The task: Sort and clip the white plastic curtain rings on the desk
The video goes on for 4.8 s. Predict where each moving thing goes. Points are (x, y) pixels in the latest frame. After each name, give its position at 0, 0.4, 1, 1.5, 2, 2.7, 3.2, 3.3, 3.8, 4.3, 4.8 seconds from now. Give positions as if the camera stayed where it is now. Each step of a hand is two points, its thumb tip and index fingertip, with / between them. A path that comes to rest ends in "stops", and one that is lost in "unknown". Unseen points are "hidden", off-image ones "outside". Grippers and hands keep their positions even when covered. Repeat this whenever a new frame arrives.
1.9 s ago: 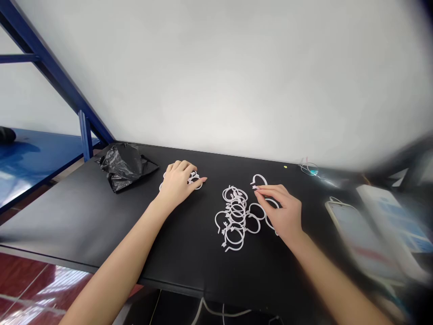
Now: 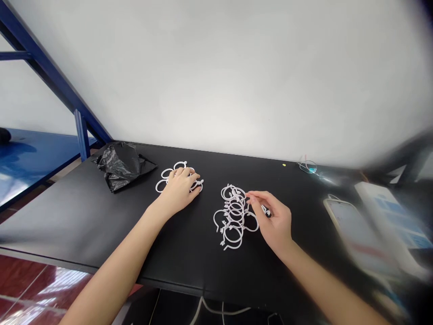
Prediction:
white plastic curtain ring: hidden hidden (252, 194) (259, 197) (248, 198) (241, 203) (243, 205) (243, 205) (242, 206) (189, 170) (181, 172)
left hand: (200, 185)/(200, 178) (231, 208)/(234, 200) (228, 205)/(228, 196) (232, 207)/(236, 195) (239, 215)/(242, 200) (235, 207)/(242, 195) (232, 204)/(236, 203) (231, 203)/(236, 204) (233, 203)/(237, 205) (195, 170)/(194, 173) (184, 173)/(180, 177)
right hand: (252, 199)/(246, 197) (246, 199)/(241, 196) (254, 199)/(251, 203) (257, 194)/(253, 196) (246, 197)/(243, 203) (246, 197)/(237, 197) (241, 208)/(239, 191) (240, 211)/(239, 193) (241, 212)/(238, 198) (262, 192)/(258, 187) (272, 197)/(267, 197)

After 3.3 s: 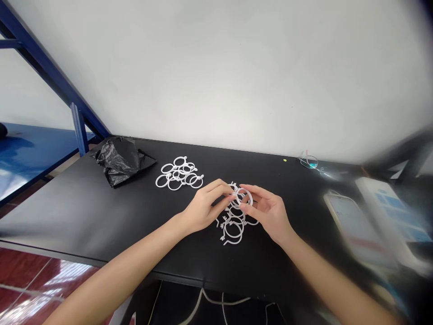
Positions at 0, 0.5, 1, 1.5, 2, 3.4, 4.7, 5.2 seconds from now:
white plastic curtain ring: (244, 200) (243, 201) (190, 165) (181, 167) hidden hidden hidden hidden
white plastic curtain ring: (269, 199) (269, 199) (269, 199) (268, 196) (249, 199) (240, 205) hidden hidden
left hand: (232, 198)/(236, 198) (234, 198)/(238, 200) (195, 165)/(194, 168) (184, 168)/(180, 173) (246, 213)/(243, 187) (246, 218)/(247, 202) (220, 191)/(228, 187) (224, 193)/(227, 193)
right hand: (240, 206)/(239, 187) (241, 206)/(239, 193) (263, 187)/(258, 182) (273, 192)/(267, 192) (250, 191)/(253, 196) (246, 205)/(241, 204) (231, 211)/(227, 195) (238, 201)/(232, 193)

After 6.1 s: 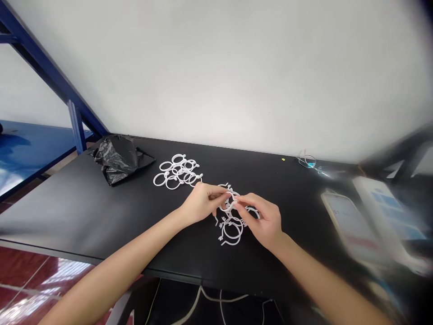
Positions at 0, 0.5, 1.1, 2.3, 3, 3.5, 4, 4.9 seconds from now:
white plastic curtain ring: (229, 200) (233, 207) (191, 169) hidden hidden hidden hidden hidden
white plastic curtain ring: hidden (223, 191) (223, 191) (222, 180) (235, 193) (231, 203) (204, 180) hidden
white plastic curtain ring: hidden hidden hidden (222, 183) (234, 197) (212, 184) stops
left hand: (230, 194)/(231, 200) (232, 207)/(227, 217) (200, 167)/(200, 167) (221, 184)/(219, 186) (229, 198)/(227, 196) (234, 203)/(231, 209) (214, 178)/(213, 181) (208, 186)/(213, 187)
right hand: (238, 205)/(234, 201) (235, 212)/(231, 218) (247, 201)/(243, 193) (249, 198)/(244, 193) (243, 192)/(241, 191) (233, 208)/(232, 205) (242, 198)/(240, 188) (245, 194)/(241, 191)

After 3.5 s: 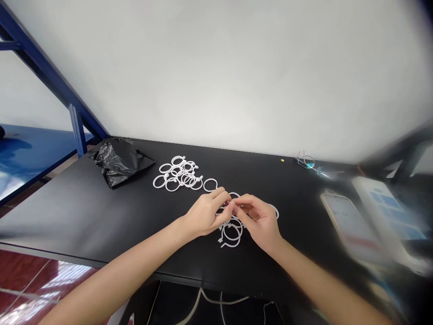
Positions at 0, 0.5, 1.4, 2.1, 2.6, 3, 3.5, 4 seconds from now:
white plastic curtain ring: (230, 204) (203, 182) hidden hidden hidden hidden hidden hidden
white plastic curtain ring: (210, 185) (210, 185) (212, 187) (229, 190) (226, 207) (224, 197) (192, 177) hidden
left hand: (233, 204)/(230, 210) (213, 180)/(212, 182) (208, 187)/(213, 189) (228, 200)/(232, 203) (226, 202)/(224, 210) (223, 191)/(220, 198) (200, 173)/(195, 178) (199, 172)/(196, 177)
right hand: (233, 209)/(231, 207) (241, 199)/(239, 189) (244, 196)/(240, 193) (239, 200)/(235, 195) (230, 214)/(227, 216) (234, 209)/(230, 206) (266, 200)/(255, 200) (269, 200)/(259, 200)

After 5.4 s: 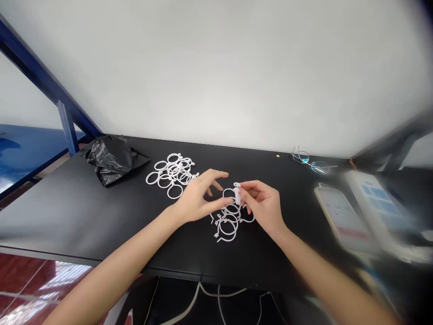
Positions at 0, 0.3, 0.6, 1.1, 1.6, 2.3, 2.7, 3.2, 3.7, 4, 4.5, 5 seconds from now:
white plastic curtain ring: (237, 194) (234, 195) (233, 194) (231, 198) (181, 163) hidden hidden hidden hidden hidden hidden hidden
white plastic curtain ring: (229, 196) (229, 196) (229, 196) (229, 196) (229, 196) (229, 196) (229, 196) (235, 191) (237, 191) (237, 199) (226, 197) (224, 198)
left hand: (229, 198)/(228, 179) (235, 206)/(242, 192) (231, 200)/(244, 188) (234, 205)/(242, 194) (192, 166)/(190, 159) (179, 163)/(175, 162) (222, 196)/(223, 195) (223, 199)/(225, 201) (224, 199)/(228, 196) (238, 209)/(241, 184) (235, 205)/(232, 191) (235, 201)/(233, 193)
right hand: (238, 188)/(239, 189) (234, 194)/(232, 194) (240, 197)/(236, 190) (241, 198)/(237, 199) (246, 191)/(244, 182) (246, 186)/(243, 185) (234, 197)/(227, 197) (241, 190)/(233, 189) (241, 185)/(239, 184) (228, 194)/(230, 201) (239, 202)/(231, 197) (240, 202)/(232, 195)

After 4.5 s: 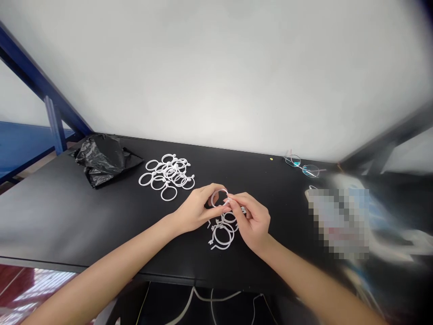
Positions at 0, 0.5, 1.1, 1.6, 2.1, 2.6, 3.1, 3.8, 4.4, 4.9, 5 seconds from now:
white plastic curtain ring: (220, 199) (218, 199) (170, 162) hidden hidden hidden hidden hidden hidden hidden hidden
white plastic curtain ring: (242, 201) (242, 201) (242, 201) (253, 201) (240, 188) (222, 194) (218, 198) (216, 194) (189, 178) hidden hidden
white plastic curtain ring: (243, 217) (243, 217) (243, 217) (243, 217) (243, 217) hidden hidden hidden (246, 210) (241, 191) (235, 191)
left hand: (229, 206)/(226, 192) (229, 203)/(228, 195) (176, 161)/(176, 155) (179, 161)/(179, 151) (220, 195)/(225, 183) (220, 195)/(225, 193) (227, 201)/(226, 193) (216, 192)/(214, 198) (195, 178)/(193, 177) (218, 188)/(215, 178) (227, 198)/(223, 179)
right hand: (233, 204)/(225, 198) (234, 203)/(226, 196) (246, 200)/(249, 196) (254, 197)/(251, 198) (242, 186)/(245, 187) (226, 199)/(227, 192) (226, 198)/(222, 198) (227, 201)/(223, 197) (247, 203)/(244, 202) (242, 188)/(244, 192) (236, 188)/(239, 191)

